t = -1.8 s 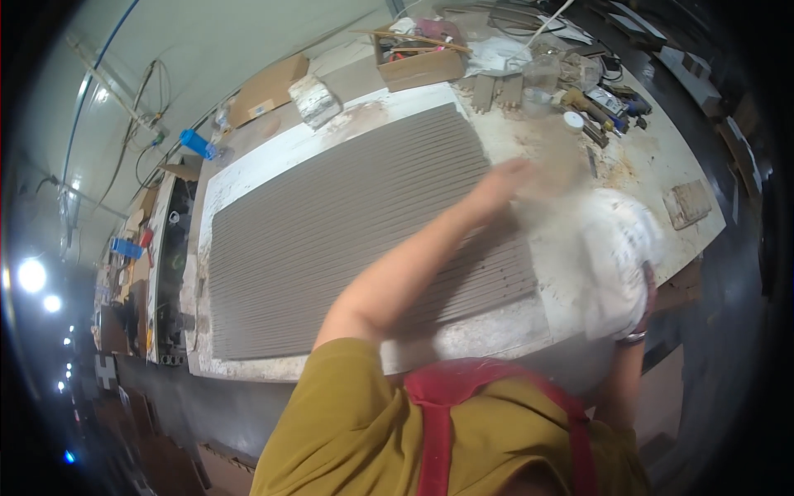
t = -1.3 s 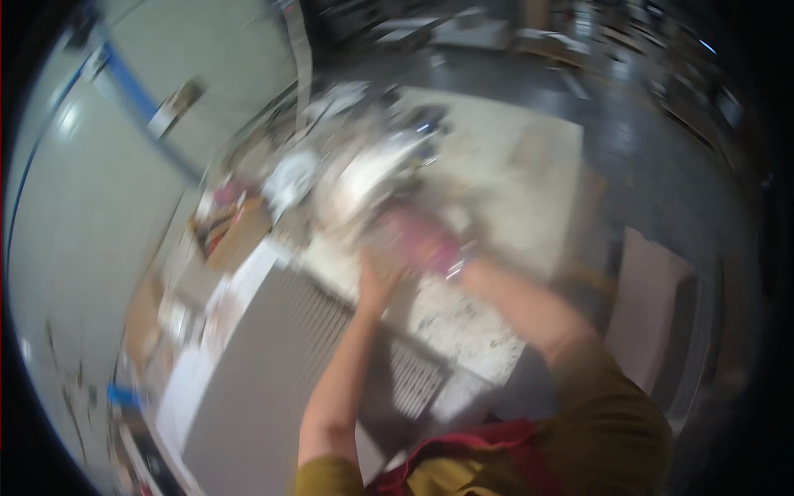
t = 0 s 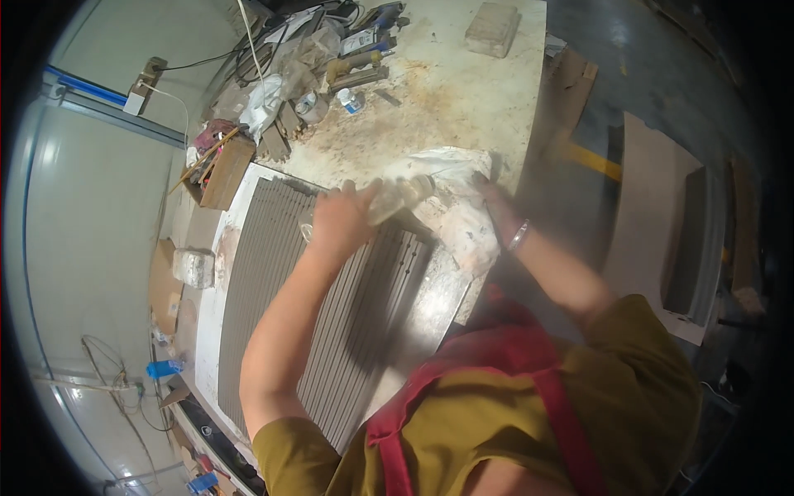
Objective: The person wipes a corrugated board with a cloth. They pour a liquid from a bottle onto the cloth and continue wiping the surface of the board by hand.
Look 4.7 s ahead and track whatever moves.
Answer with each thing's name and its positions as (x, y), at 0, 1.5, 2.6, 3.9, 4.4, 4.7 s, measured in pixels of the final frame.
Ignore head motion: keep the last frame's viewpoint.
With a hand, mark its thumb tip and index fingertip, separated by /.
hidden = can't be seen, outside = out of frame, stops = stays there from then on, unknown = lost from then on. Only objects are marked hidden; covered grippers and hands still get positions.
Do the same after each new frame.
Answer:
stained white cloth: (457, 201) (460, 207) (490, 151) (323, 253) (317, 307) (351, 296)
clear plastic bottle with white cap: (376, 205) (381, 202) (332, 125) (336, 151) stops
left hand: (370, 220)/(376, 183) (374, 216)/(386, 177) (359, 136)/(316, 125) (367, 418)/(331, 397) unknown
right hand: (473, 174)/(455, 181) (484, 175)/(462, 180) (526, 139)/(492, 144) (328, 295)/(330, 285) (352, 302)/(347, 289) (372, 293)/(374, 279)

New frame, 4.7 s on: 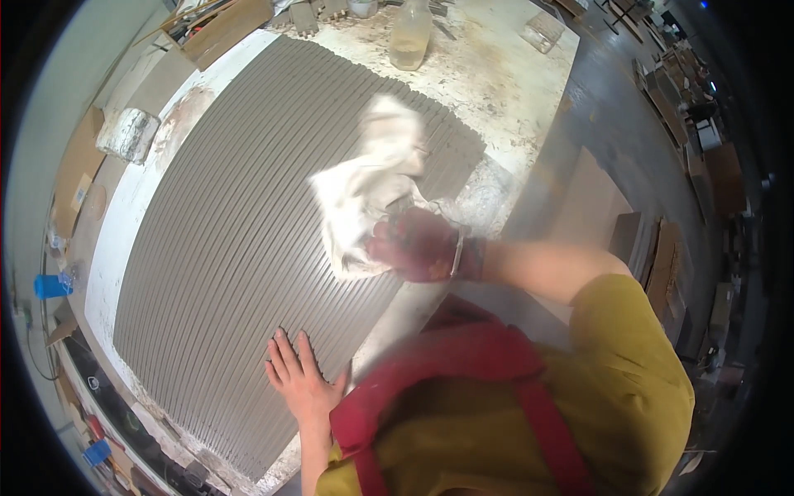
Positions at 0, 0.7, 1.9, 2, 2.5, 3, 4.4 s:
stained white cloth: (370, 188) (441, 115) (411, 137) (420, 138) (384, 190) (435, 164) (387, 114)
left hand: (345, 366)/(299, 334) (343, 367)/(297, 336) (339, 365)/(293, 332) (340, 364)/(296, 329) (334, 371)/(288, 338) (334, 372)/(289, 340) (296, 430)/(240, 415)
right hand: (403, 188)/(406, 175) (442, 151)/(441, 137) (450, 160)/(445, 135) (433, 191)/(427, 166) (422, 210)/(412, 195) (454, 168)/(450, 145) (352, 153)/(344, 142)

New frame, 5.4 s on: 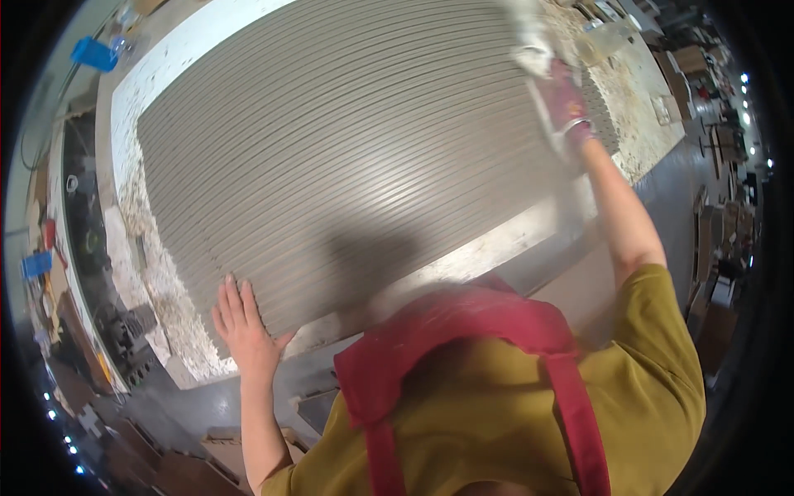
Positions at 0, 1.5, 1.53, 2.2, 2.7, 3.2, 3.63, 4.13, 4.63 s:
stained white cloth: (536, 60) (462, 169) (488, 145) (566, 105) (388, 211) (209, 332) (210, 330) (435, 151) (270, 230)
left hand: (289, 331)/(243, 284) (266, 336)/(212, 300) (266, 334)/(213, 299) (259, 335)/(209, 302) (250, 337)/(197, 329) (246, 334)/(226, 322) (265, 333)/(244, 321) (261, 331)/(215, 311) (249, 341)/(211, 316)
right hand: (486, 85)/(481, 56) (494, 225)/(474, 195) (522, 208)/(505, 172) (578, 179)/(576, 141) (461, 250)/(428, 223) (282, 346)/(234, 344) (262, 353)/(228, 347) (468, 236)/(452, 199) (347, 248)/(324, 213)

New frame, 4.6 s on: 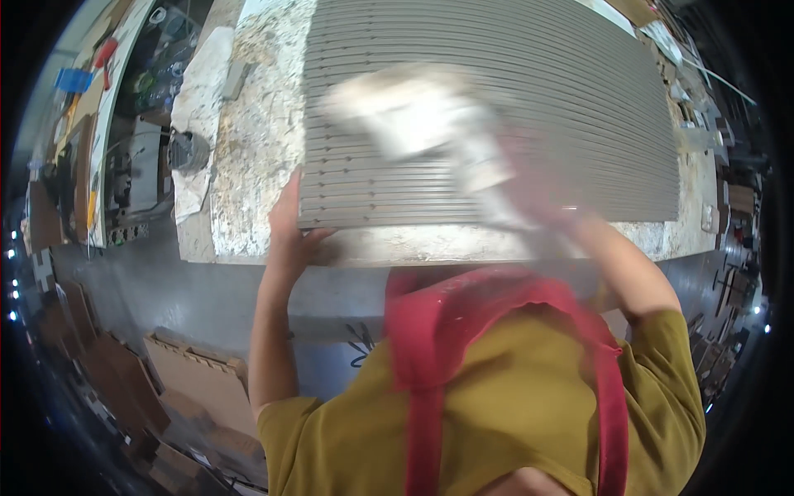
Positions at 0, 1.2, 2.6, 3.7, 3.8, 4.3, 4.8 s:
stained white cloth: (428, 128) (301, 190) (369, 178) (340, 172) (332, 173) (458, 163) (643, 201)
left hand: (329, 225)/(308, 172) (332, 235)/(331, 215) (347, 217)/(311, 184) (346, 216)/(315, 187) (344, 214)/(321, 189) (349, 219)/(317, 180) (326, 232)/(295, 188)
right hand: (497, 183)/(491, 143) (381, 225)/(353, 199) (390, 198)/(364, 195) (368, 210)/(354, 199) (362, 211)/(347, 201) (464, 214)/(449, 197) (637, 203)/(633, 184)

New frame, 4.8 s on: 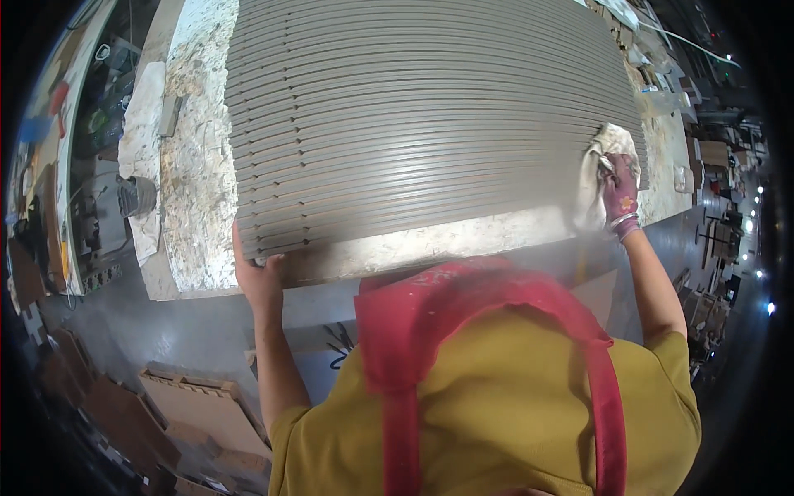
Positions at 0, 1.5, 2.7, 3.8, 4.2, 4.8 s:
stained white cloth: (604, 171) (561, 172) (455, 177) (573, 169) (634, 186) hidden
left hand: (274, 256)/(237, 218) (316, 247)/(302, 183) (317, 244)/(300, 182) (359, 233)/(358, 157) (357, 232)/(355, 155) (619, 99)/(616, 80)
right hand: (598, 174)/(591, 154) (528, 210)/(526, 194) (450, 206)/(446, 194) (570, 174)/(566, 167) (657, 174)/(656, 172) unknown

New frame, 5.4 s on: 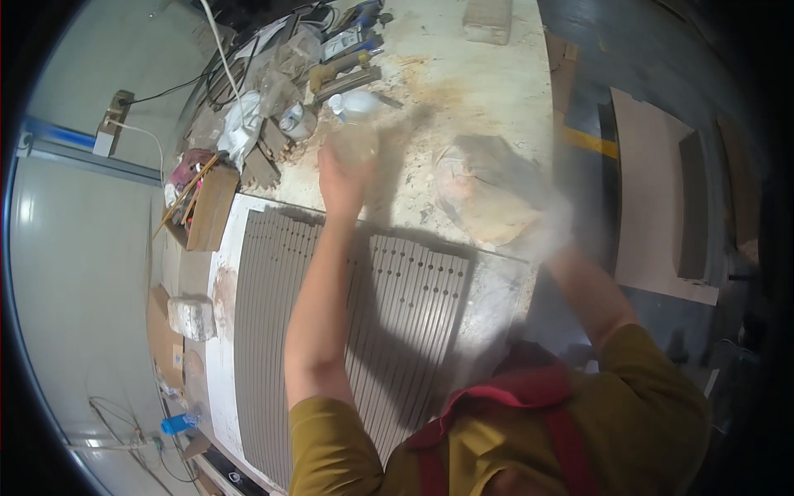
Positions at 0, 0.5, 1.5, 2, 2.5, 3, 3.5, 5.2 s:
stained white cloth: hidden hidden hidden hidden (503, 183) (315, 334) (325, 355) (306, 339)
clear plastic bottle with white cap: (354, 136) (384, 182) (416, 203) (397, 181) (359, 164) (342, 173) stops
left hand: (372, 161)/(336, 136) (370, 186)/(389, 157) (393, 204)/(417, 176) (395, 193)/(407, 161) (382, 180)/(324, 151) (245, 406)/(231, 404) (244, 394)/(239, 393) (245, 398)/(240, 396)

